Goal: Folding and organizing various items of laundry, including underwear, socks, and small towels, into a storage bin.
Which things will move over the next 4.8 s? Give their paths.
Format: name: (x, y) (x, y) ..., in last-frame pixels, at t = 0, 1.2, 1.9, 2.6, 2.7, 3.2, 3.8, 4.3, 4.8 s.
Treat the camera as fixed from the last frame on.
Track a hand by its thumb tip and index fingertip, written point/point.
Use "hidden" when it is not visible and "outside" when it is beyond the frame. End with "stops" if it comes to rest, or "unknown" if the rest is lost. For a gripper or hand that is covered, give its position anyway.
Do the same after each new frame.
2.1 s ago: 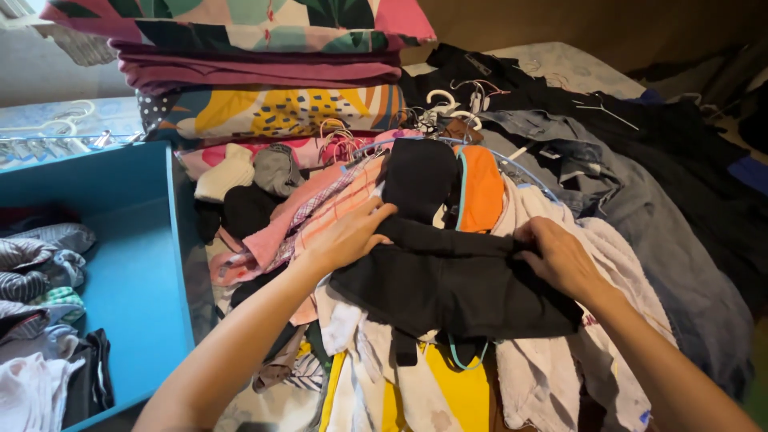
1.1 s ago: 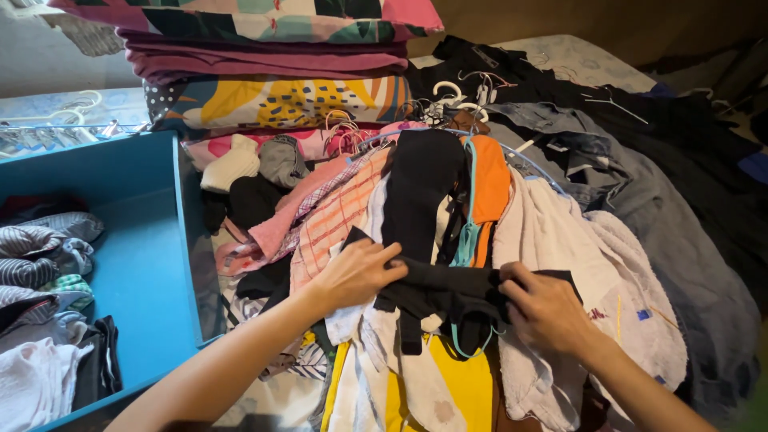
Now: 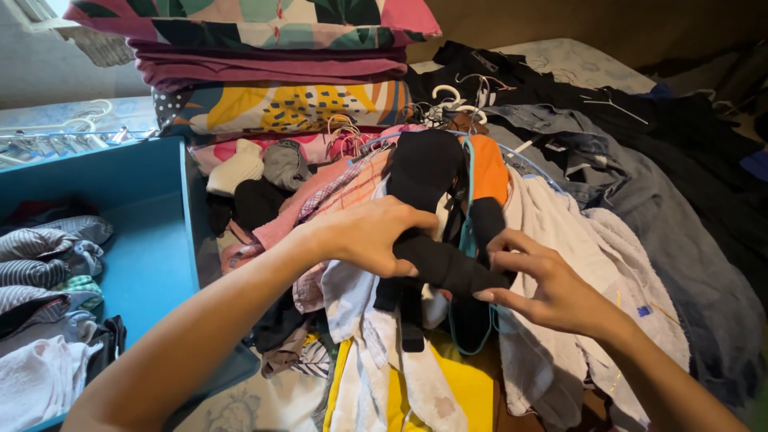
black underwear shorts: (450, 264) (464, 240) (478, 211) (469, 205) (464, 209) (465, 214) (460, 207) (453, 220) (457, 223)
left hand: (407, 270)/(428, 239) (438, 237)/(437, 219) (474, 242)/(465, 177) (480, 204)/(466, 205) (474, 203)/(465, 204) (442, 172)/(450, 178) (462, 184)/(455, 185) (426, 207)/(416, 185) (443, 233)/(434, 220)
right hand: (486, 301)/(493, 278) (512, 236)/(513, 240) (516, 207)/(519, 219) (487, 211)/(473, 195) (494, 206)/(480, 191) (489, 212)/(476, 191) (501, 208)/(484, 188) (494, 201)/(481, 195) (482, 224)/(470, 211)

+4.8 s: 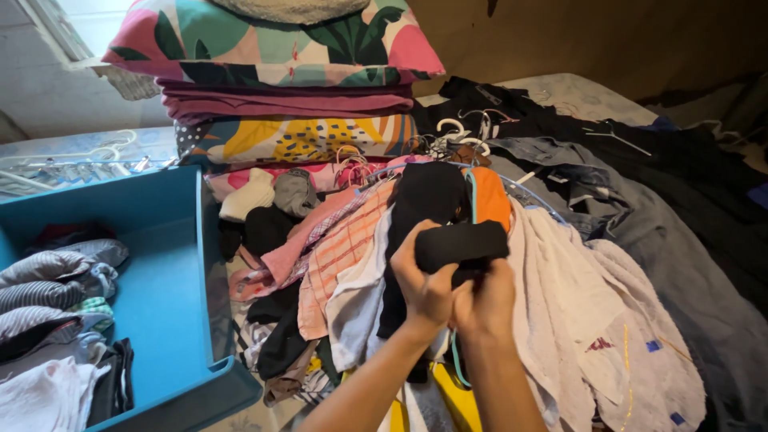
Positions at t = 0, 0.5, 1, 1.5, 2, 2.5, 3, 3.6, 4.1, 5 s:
black underwear shorts: (462, 246) (462, 245) (466, 259) (457, 248) (458, 248) (445, 238) (459, 248) (446, 244) (451, 252) (215, 296)
left hand: (448, 255)/(440, 243) (423, 229)/(428, 220) (425, 234)/(449, 227) (427, 218)/(443, 222) (408, 195)/(449, 210) (413, 223)/(415, 217) (416, 219)/(431, 209) (413, 215)/(434, 212) (410, 222)/(421, 218) (83, 273)/(95, 299)
right hand: (486, 247)/(475, 234) (498, 237)/(472, 222) (500, 246)/(472, 227) (500, 242)/(476, 220) (512, 226)/(484, 212) (478, 238)/(490, 229) (511, 232)/(484, 220) (471, 247)/(483, 229) (488, 235)/(468, 224) (170, 267)/(172, 283)

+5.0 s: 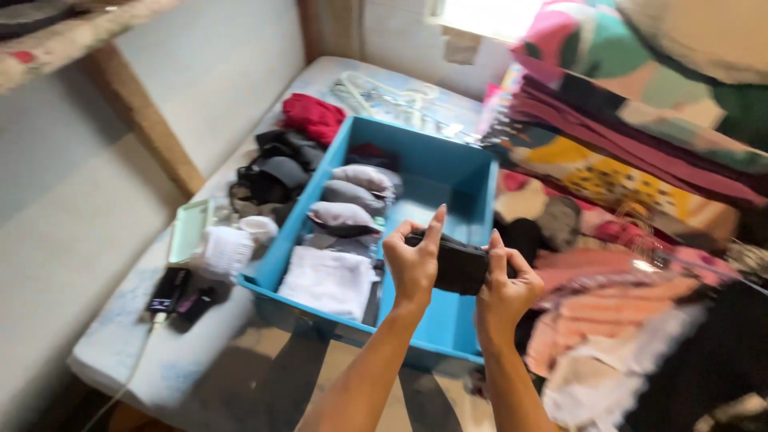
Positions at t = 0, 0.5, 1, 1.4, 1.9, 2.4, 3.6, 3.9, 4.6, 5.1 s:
black underwear shorts: (456, 264) (395, 169) (369, 170) (362, 163) (369, 180) stops
dark red garment: (312, 118) (312, 118) (312, 118) (312, 118) (312, 118) (328, 121) (389, 65) (403, 104) (366, 152) (363, 150)
left hand: (449, 214)/(436, 234) (357, 163)/(355, 163) (385, 199)/(370, 163) (378, 202)/(360, 163) (307, 130)/(294, 120) (332, 135)/(321, 125) (388, 94)/(381, 68) (398, 136)/(407, 130) (403, 196)/(386, 176) (406, 188)/(378, 154)
right hand: (496, 241)/(481, 251) (415, 167)/(416, 164) (391, 172)/(397, 173) (370, 173)/(373, 157) (381, 164)/(393, 147) (355, 171)/(368, 152) (398, 100)/(413, 70) (410, 132)/(413, 91) (386, 163)/(375, 150) (377, 155)/(376, 148)

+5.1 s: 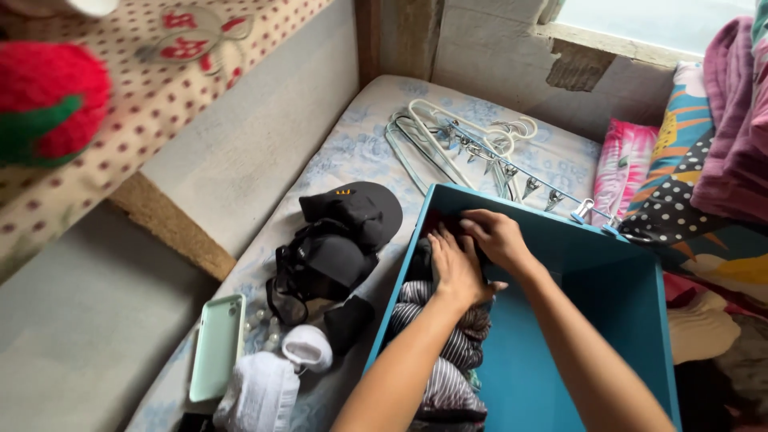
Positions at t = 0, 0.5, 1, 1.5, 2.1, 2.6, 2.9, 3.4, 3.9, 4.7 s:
dark red garment: (439, 224) (473, 247) stops
black bra with straps: (324, 266) (337, 264) (323, 246) (535, 383) (571, 340) (550, 298) (560, 316) stops
black bra with gold hooks: (356, 212) (356, 212) (356, 212) (356, 212) (356, 212) (356, 212) (363, 222) (461, 204) (614, 406) (565, 301)
left hand: (499, 285)/(457, 226) (320, 240)/(289, 272) (316, 239)/(300, 248) (566, 310)/(525, 238) (591, 309)/(563, 295) (526, 242)/(509, 222) (373, 204)/(336, 237) (437, 198)/(447, 187) (566, 345)/(606, 318) (554, 335)/(589, 297)
right hand: (459, 233)/(456, 219) (510, 272)/(513, 258) (522, 303)/(523, 289) (558, 339)/(539, 289) (612, 302)/(615, 302) (537, 327)/(559, 282) (545, 321)/(600, 291) (606, 265)/(620, 246) (619, 405)/(625, 387) (577, 317)/(572, 299)

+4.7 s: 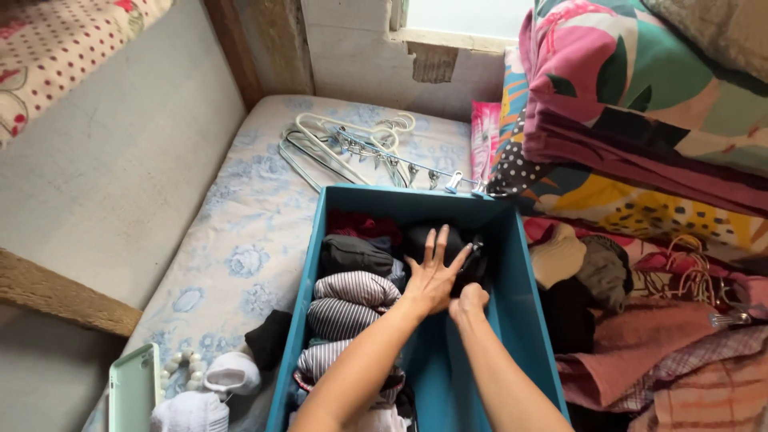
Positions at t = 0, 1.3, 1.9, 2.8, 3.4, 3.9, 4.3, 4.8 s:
black bra with gold hooks: (454, 252) (432, 238) stops
rolled gray underwear: (605, 272) (605, 272) (605, 272) (597, 254) (623, 206) (349, 216) (365, 219) (373, 228)
rolled black socks: (566, 314) (566, 314) (566, 314) (566, 314) (566, 314) (566, 314) (566, 314) (586, 310)
left hand: (450, 284)/(468, 244) (283, 330)/(279, 290) (273, 319)/(256, 288) (459, 281)/(463, 262) (367, 268)/(350, 235) (375, 261)/(361, 232) (375, 235)/(370, 205) (505, 252)/(490, 222)
right hand: (474, 264)/(469, 250) (433, 305)/(433, 298) (441, 327)/(448, 317) (582, 274)/(620, 252) (638, 234)/(640, 208) (379, 228)/(364, 213) (467, 224)/(468, 207) (586, 288)/(604, 270)

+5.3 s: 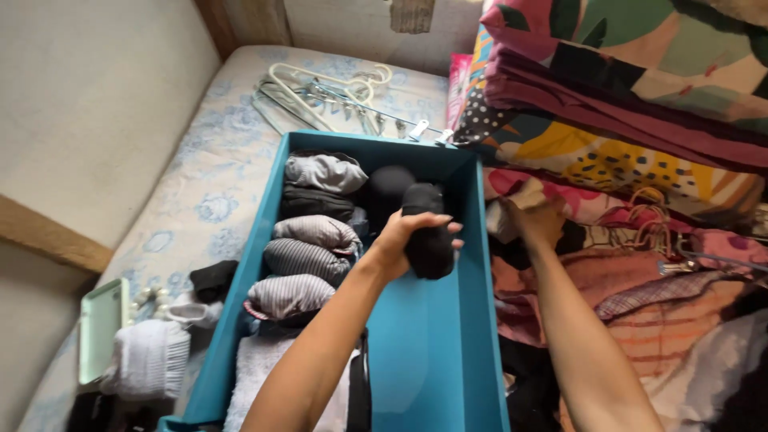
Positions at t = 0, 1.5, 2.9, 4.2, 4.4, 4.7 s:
rolled black socks: (427, 232) (382, 265) (399, 259) (395, 266) (395, 269) (405, 227)
cream ribbed socks: (514, 210) (439, 297) stops
black sock bundle: (509, 252) (503, 210) (434, 231) (430, 265) (430, 265) (426, 279)
left hand: (438, 217)/(440, 215) (397, 259)/(389, 222) (390, 223)/(404, 215) (417, 246)/(387, 234) (414, 267)/(389, 247) (415, 204)/(405, 208)
right hand: (512, 196)/(549, 199) (486, 221)/(529, 200) (435, 275)/(431, 216) (421, 253)/(419, 234) (421, 250)/(430, 231) (417, 255)/(424, 241)

